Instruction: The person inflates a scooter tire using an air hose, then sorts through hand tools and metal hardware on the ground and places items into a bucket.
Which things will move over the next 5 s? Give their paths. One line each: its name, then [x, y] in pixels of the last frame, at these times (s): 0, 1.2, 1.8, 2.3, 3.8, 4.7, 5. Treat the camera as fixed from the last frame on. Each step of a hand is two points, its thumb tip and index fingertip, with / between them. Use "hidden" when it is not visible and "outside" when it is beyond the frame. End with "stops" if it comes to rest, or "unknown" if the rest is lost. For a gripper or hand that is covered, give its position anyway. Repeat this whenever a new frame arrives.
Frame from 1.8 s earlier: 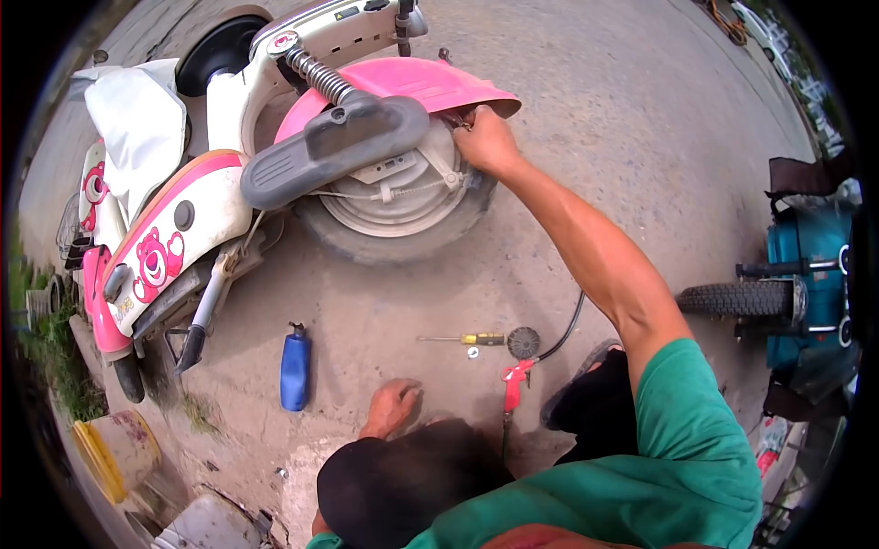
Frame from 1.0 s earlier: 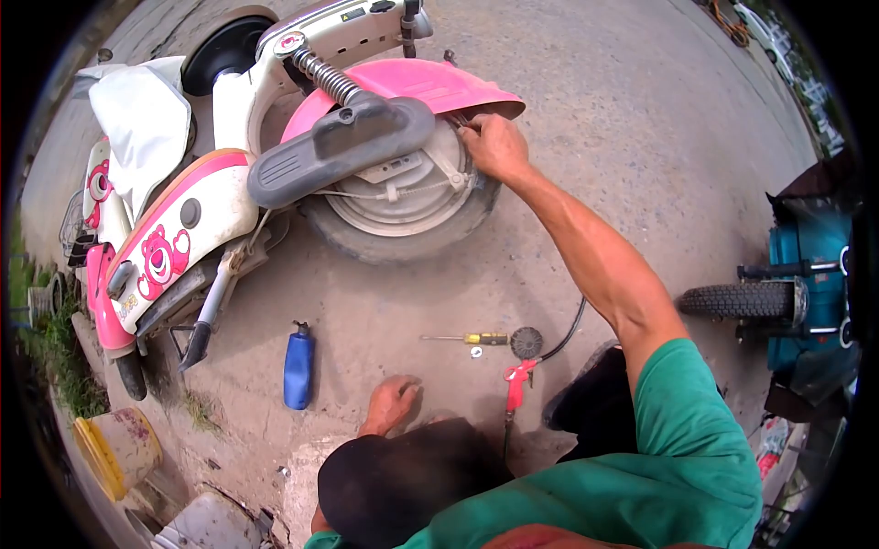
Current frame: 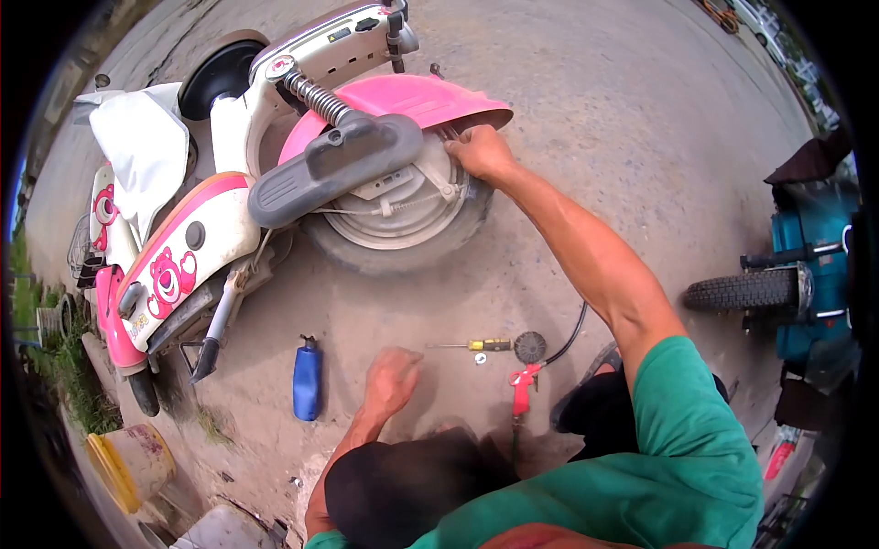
red tire inflator gun with gauge and black hose: [525, 377] [525, 377] [525, 377] [525, 377] [549, 300] [530, 293] [528, 289]
left hand: [418, 370]/[419, 358] [459, 130]/[453, 125] [463, 129]/[458, 125] [459, 125]/[456, 123] [439, 135]/[434, 129] stops
right hand: [447, 147]/[458, 152] [465, 141]/[465, 145] [504, 150]/[503, 159] [518, 301]/[525, 300] [499, 171]/[503, 162] [461, 155]/[469, 152] [464, 153]/[470, 149]

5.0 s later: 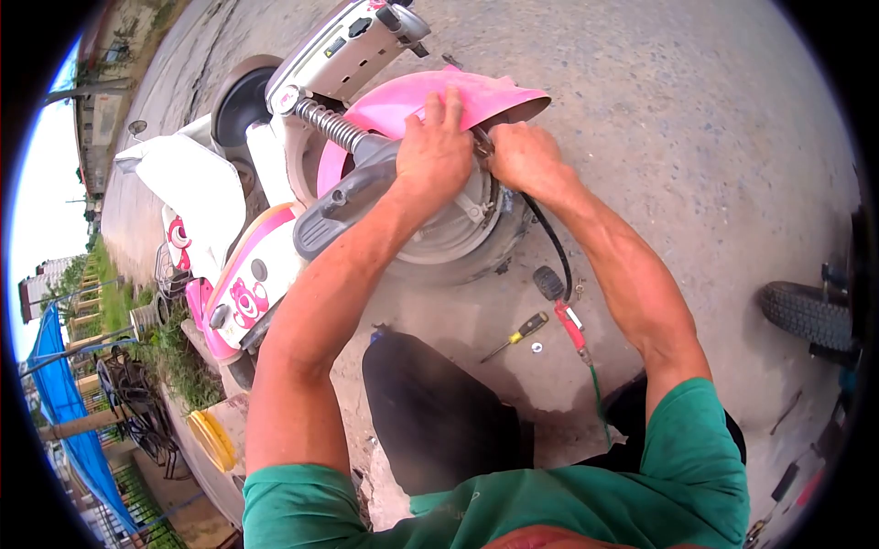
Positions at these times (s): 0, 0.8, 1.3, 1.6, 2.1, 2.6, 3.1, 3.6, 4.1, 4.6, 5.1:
red tire inflator gun with gauge and black hose: [564, 310] [567, 308] [573, 300] [580, 298] [582, 288] [586, 287] [586, 290] [581, 294] [576, 297] [566, 299] [566, 300]
right hand: [493, 159]/[502, 152] [488, 156]/[496, 151] [485, 155]/[492, 141] [485, 155]/[489, 140] [485, 148]/[489, 141] [485, 152]/[488, 152] [478, 153]/[485, 151] [480, 166]/[486, 153] [589, 251]/[607, 258] [559, 312]/[568, 309] [549, 313]/[554, 297]

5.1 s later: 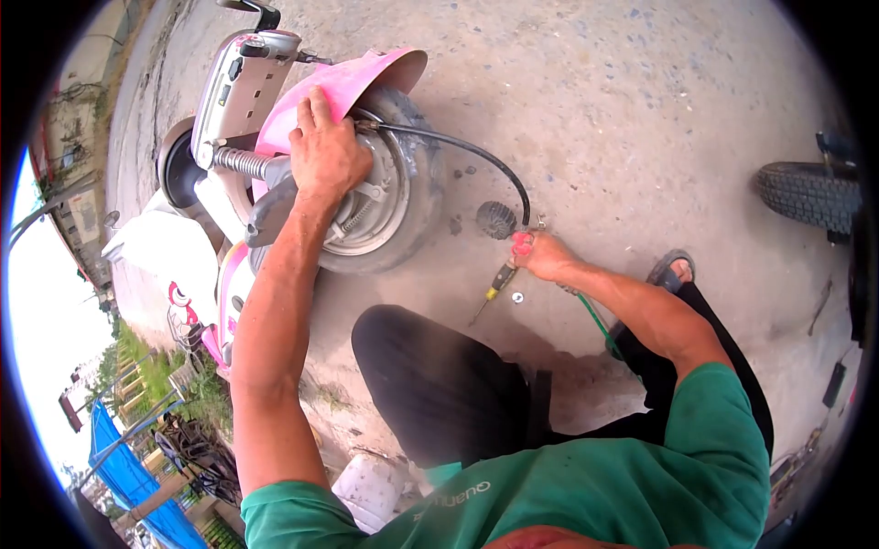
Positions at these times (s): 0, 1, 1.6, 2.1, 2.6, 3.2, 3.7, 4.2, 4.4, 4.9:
red tire inflator gun with gauge and black hose: [523, 243] [515, 248] [517, 246] [519, 275] [523, 281] [526, 280] [522, 286] [511, 287] [504, 289] [500, 290]
left hand: [351, 142]/[341, 125] [374, 140]/[347, 122] [375, 141]/[348, 123] [385, 162]/[364, 126] [395, 169]/[373, 132] unknown
right hand: [510, 261]/[515, 243] [499, 262]/[510, 267] [500, 260]/[514, 256] [515, 296]/[521, 283] [516, 298]/[523, 281] [518, 302]/[528, 285] [419, 183]/[449, 166] [398, 173]/[424, 148] [396, 166]/[425, 151] [388, 170]/[417, 163]

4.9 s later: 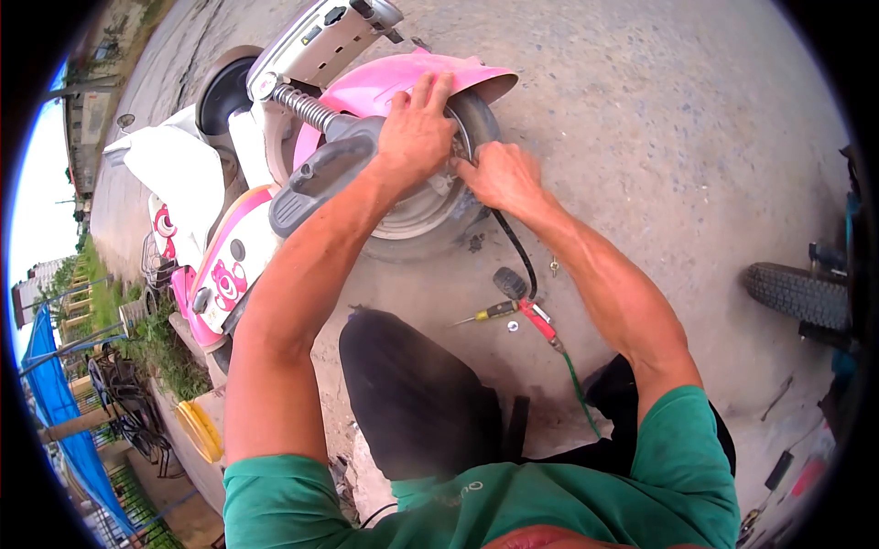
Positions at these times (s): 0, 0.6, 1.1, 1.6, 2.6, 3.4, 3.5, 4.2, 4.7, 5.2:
red tire inflator gun with gauge and black hose: [527, 307] [537, 292] [541, 292] [541, 297] [533, 298] [530, 304] [527, 306] [526, 301] stops
left hand: [442, 138]/[443, 133] [442, 140]/[449, 128] [445, 142]/[450, 126] [444, 142]/[449, 126] [470, 158]/[453, 123] stops
right hand: [458, 168]/[482, 172] [465, 160]/[477, 160] [460, 164]/[473, 158] [465, 167]/[479, 157] [529, 313]/[544, 310] [516, 318]/[518, 308] [514, 314]/[521, 314] [512, 314]/[518, 308] stops

